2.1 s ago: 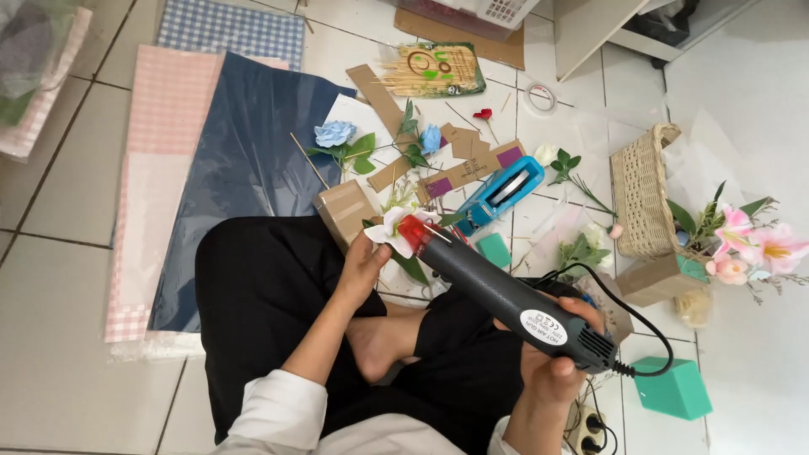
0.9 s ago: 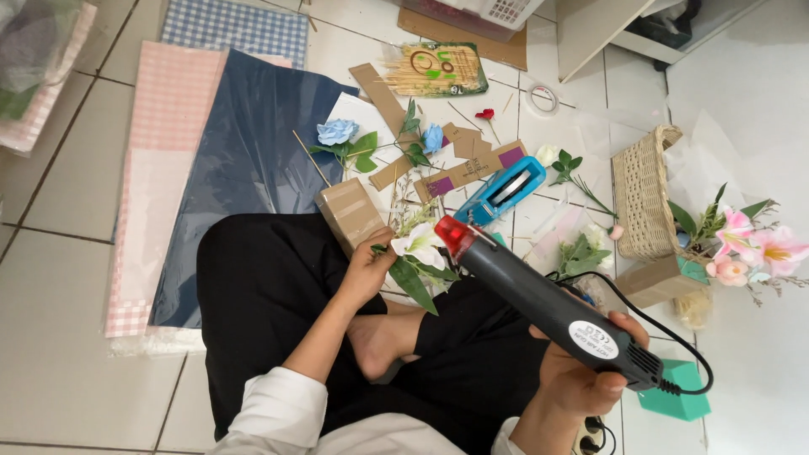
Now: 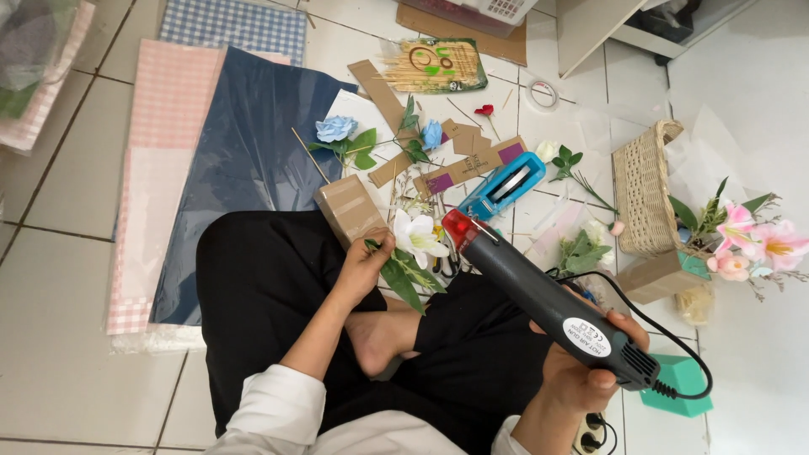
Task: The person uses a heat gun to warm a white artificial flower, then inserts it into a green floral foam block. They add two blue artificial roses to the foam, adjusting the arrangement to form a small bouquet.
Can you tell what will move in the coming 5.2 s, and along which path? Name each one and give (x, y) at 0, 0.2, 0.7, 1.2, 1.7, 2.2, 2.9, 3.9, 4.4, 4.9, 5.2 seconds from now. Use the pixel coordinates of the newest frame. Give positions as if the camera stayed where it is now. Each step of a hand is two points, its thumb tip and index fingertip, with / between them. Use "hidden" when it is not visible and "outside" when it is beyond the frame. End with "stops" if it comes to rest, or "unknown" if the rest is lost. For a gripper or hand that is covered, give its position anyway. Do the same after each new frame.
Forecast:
black heat gun with red nozzle: (546, 301) (537, 307) (517, 315) (505, 303) (491, 292) (500, 281) (499, 281) (500, 294) (498, 295) (513, 291) (511, 303)
white artificial lily with leaves: (408, 245) (412, 251) (407, 248) (404, 244) (397, 233) (399, 230) (399, 232) (398, 227) (399, 233) (398, 245) (395, 243)
left hand: (392, 236)/(376, 257) (397, 238)/(380, 260) (400, 237)/(388, 258) (396, 236)/(376, 257) (392, 234)/(383, 255) (395, 230)/(390, 249) (392, 232)/(383, 253) (393, 226)/(397, 223) (393, 225)/(370, 242) (391, 239)/(398, 240) (389, 235)/(391, 246)
right hand: (610, 377)/(613, 318) (595, 383)/(606, 325) (558, 389)/(573, 327) (540, 370)/(554, 310) (527, 351)/(531, 286) (550, 334)/(550, 288) (551, 332)/(550, 284) (552, 360)/(555, 298) (537, 358)/(549, 301) (567, 359)/(575, 305) (564, 373)/(574, 315)

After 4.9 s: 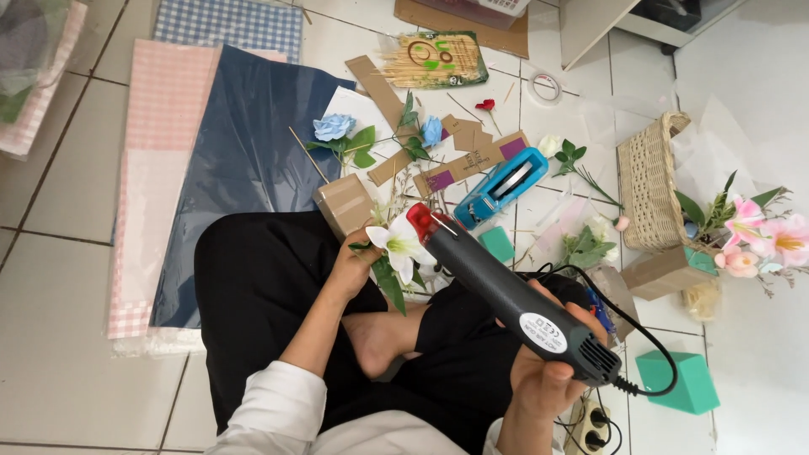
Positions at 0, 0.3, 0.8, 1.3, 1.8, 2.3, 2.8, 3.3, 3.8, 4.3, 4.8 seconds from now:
black heat gun with red nozzle: (509, 296) (507, 308) (493, 307) (502, 304) (492, 315) (479, 304) (485, 280) (532, 293) (507, 306) (490, 306) (477, 299)
left hand: (387, 240)/(395, 241) (385, 236)/(387, 247) (382, 233)/(362, 250) (385, 240)/(365, 249) (382, 235)/(371, 251) (372, 234)/(358, 249) (375, 230)/(357, 248) (384, 243)/(378, 222) (373, 262)/(382, 228) (385, 243)/(382, 234) (381, 237)/(383, 235)
right hand: (564, 367)/(573, 309) (562, 381)/(572, 320) (531, 371)/(544, 310) (541, 379)/(561, 320) (530, 379)/(542, 320) (507, 369)/(526, 313) (511, 343)/(534, 293) (582, 367)/(593, 312) (552, 376)/(567, 316) (516, 372)/(535, 315) (493, 357)/(514, 309)

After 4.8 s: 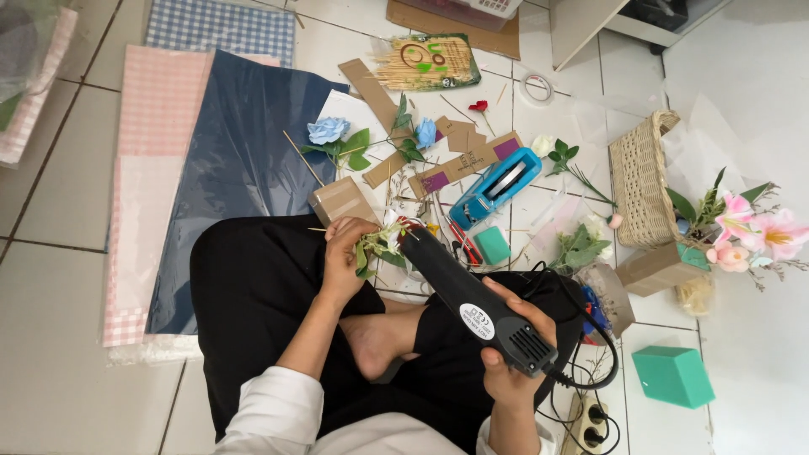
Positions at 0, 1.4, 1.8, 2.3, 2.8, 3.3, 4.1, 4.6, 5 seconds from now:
black heat gun with red nozzle: (474, 297) (493, 289) (479, 295) (481, 291) (491, 269) (519, 286) (555, 310) (525, 305) (501, 290)
white artificial lily with leaves: (384, 239) (384, 238) (381, 238) (380, 241) (381, 251) (346, 200) (387, 244) (390, 249) (403, 255)
left hand: (377, 238)/(380, 236) (375, 245)/(370, 231) (366, 241)/(374, 235) (367, 239)/(373, 239) (365, 245)/(371, 239) (354, 225)/(354, 229) (382, 241)/(390, 227) (386, 241)/(391, 240) (390, 252)/(395, 240)
right hand: (491, 354)/(511, 306) (530, 348)/(547, 297) (505, 351)/(523, 300) (508, 339)/(525, 292) (510, 310)/(533, 275) (568, 340)/(574, 293) (640, 387)/(622, 320) (581, 367)/(585, 306) (523, 340)/(545, 292)

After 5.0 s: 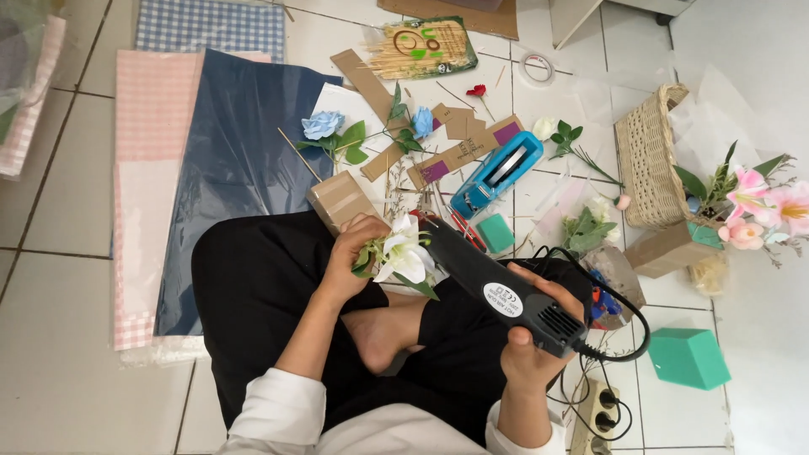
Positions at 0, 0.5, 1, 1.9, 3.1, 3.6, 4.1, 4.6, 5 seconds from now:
black heat gun with red nozzle: (497, 284) (530, 306) (510, 304) (494, 282) (498, 302) (493, 302) (536, 301) (493, 300) (510, 280)
white artificial lily with leaves: (399, 252) (389, 227) (390, 230) (401, 240) (391, 230) (393, 235) (397, 240) stops
left hand: (386, 249)/(391, 236) (372, 233)/(371, 223) (371, 232)/(376, 226) (377, 253)/(390, 235) (377, 236)/(381, 228) (383, 237)/(386, 233) (382, 237)/(383, 232) (353, 264)/(382, 234) (375, 250)/(382, 228)
right hand: (519, 335)/(542, 285) (593, 371)/(598, 312) (551, 361)/(572, 309) (506, 335)/(533, 288) (534, 362)/(554, 307) (525, 356)/(550, 306) (591, 372)/(602, 317) (523, 354)/(546, 303) (534, 332)/(561, 293)

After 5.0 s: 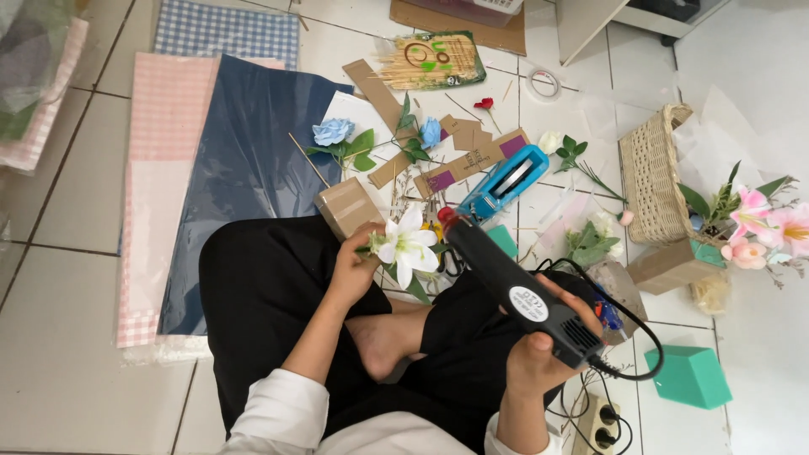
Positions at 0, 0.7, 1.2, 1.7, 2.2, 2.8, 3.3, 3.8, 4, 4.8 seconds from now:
black heat gun with red nozzle: (518, 287) (566, 298) (560, 298) (521, 278) (530, 274) (525, 293) (531, 280) (556, 281) (568, 283) (571, 295)
white artificial lily with leaves: (403, 248) (414, 192) (446, 201) (442, 205) (443, 213) (437, 202) (438, 214) (433, 213) (424, 213) (427, 239)
left hand: (382, 255)/(390, 233) (381, 220)/(399, 180) (449, 227)/(442, 215) (437, 234)/(445, 226) (440, 244)/(447, 235) (431, 236)/(436, 225) (434, 243)/(444, 232) (418, 227)/(418, 223) (429, 246)/(413, 234) (399, 254)/(417, 233)
right hand: (542, 339)/(568, 302) (611, 379)/(631, 330) (597, 365)/(619, 325) (547, 330)/(572, 293) (547, 332)/(579, 296) (563, 356)/(583, 313) (559, 343)/(584, 304) (605, 351)/(615, 306) (645, 352)/(626, 301) (648, 373)/(637, 314)

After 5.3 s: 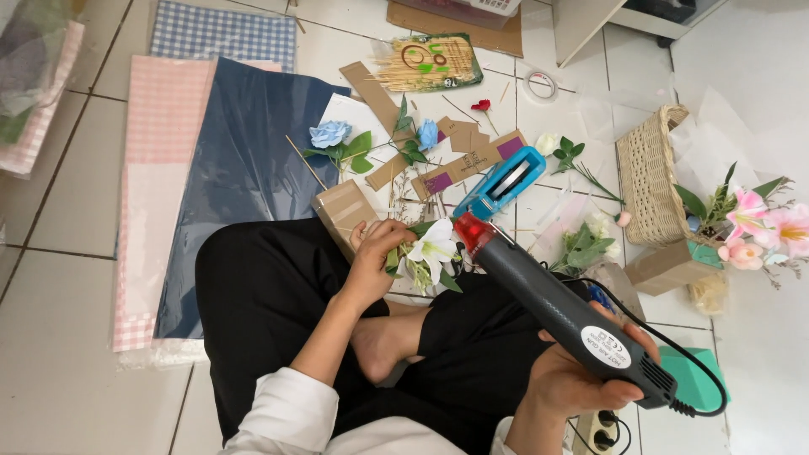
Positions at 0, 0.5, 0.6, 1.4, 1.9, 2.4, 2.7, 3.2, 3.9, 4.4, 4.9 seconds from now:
black heat gun with red nozzle: (562, 310) (520, 304) (516, 305) (551, 305) (523, 313) (509, 310) (524, 298) (538, 314) (516, 317) (506, 298) (512, 313)
white artificial lily with leaves: (427, 249) (417, 246) (415, 248) (416, 252) (413, 247) (407, 243) (421, 256) (404, 243) (401, 255) (407, 260) (399, 254)
left hand: (383, 263)/(413, 247) (371, 264)/(409, 248) (371, 264)/(409, 247) (408, 251)/(408, 247) (390, 252)/(402, 246) (389, 244)/(400, 243) (388, 265)/(405, 251) (390, 242)/(399, 226) (392, 244)/(402, 239) (384, 255)/(395, 259) (393, 240)/(380, 261)
right hand: (636, 388)/(630, 327) (569, 364)/(580, 316) (563, 367)/(576, 317) (617, 384)/(621, 326) (584, 384)/(589, 325) (554, 378)/(570, 322) (558, 368)/(582, 318) (598, 392)/(604, 332) (566, 388)/(579, 331) (536, 366)/(565, 320) (563, 383)/(577, 327)

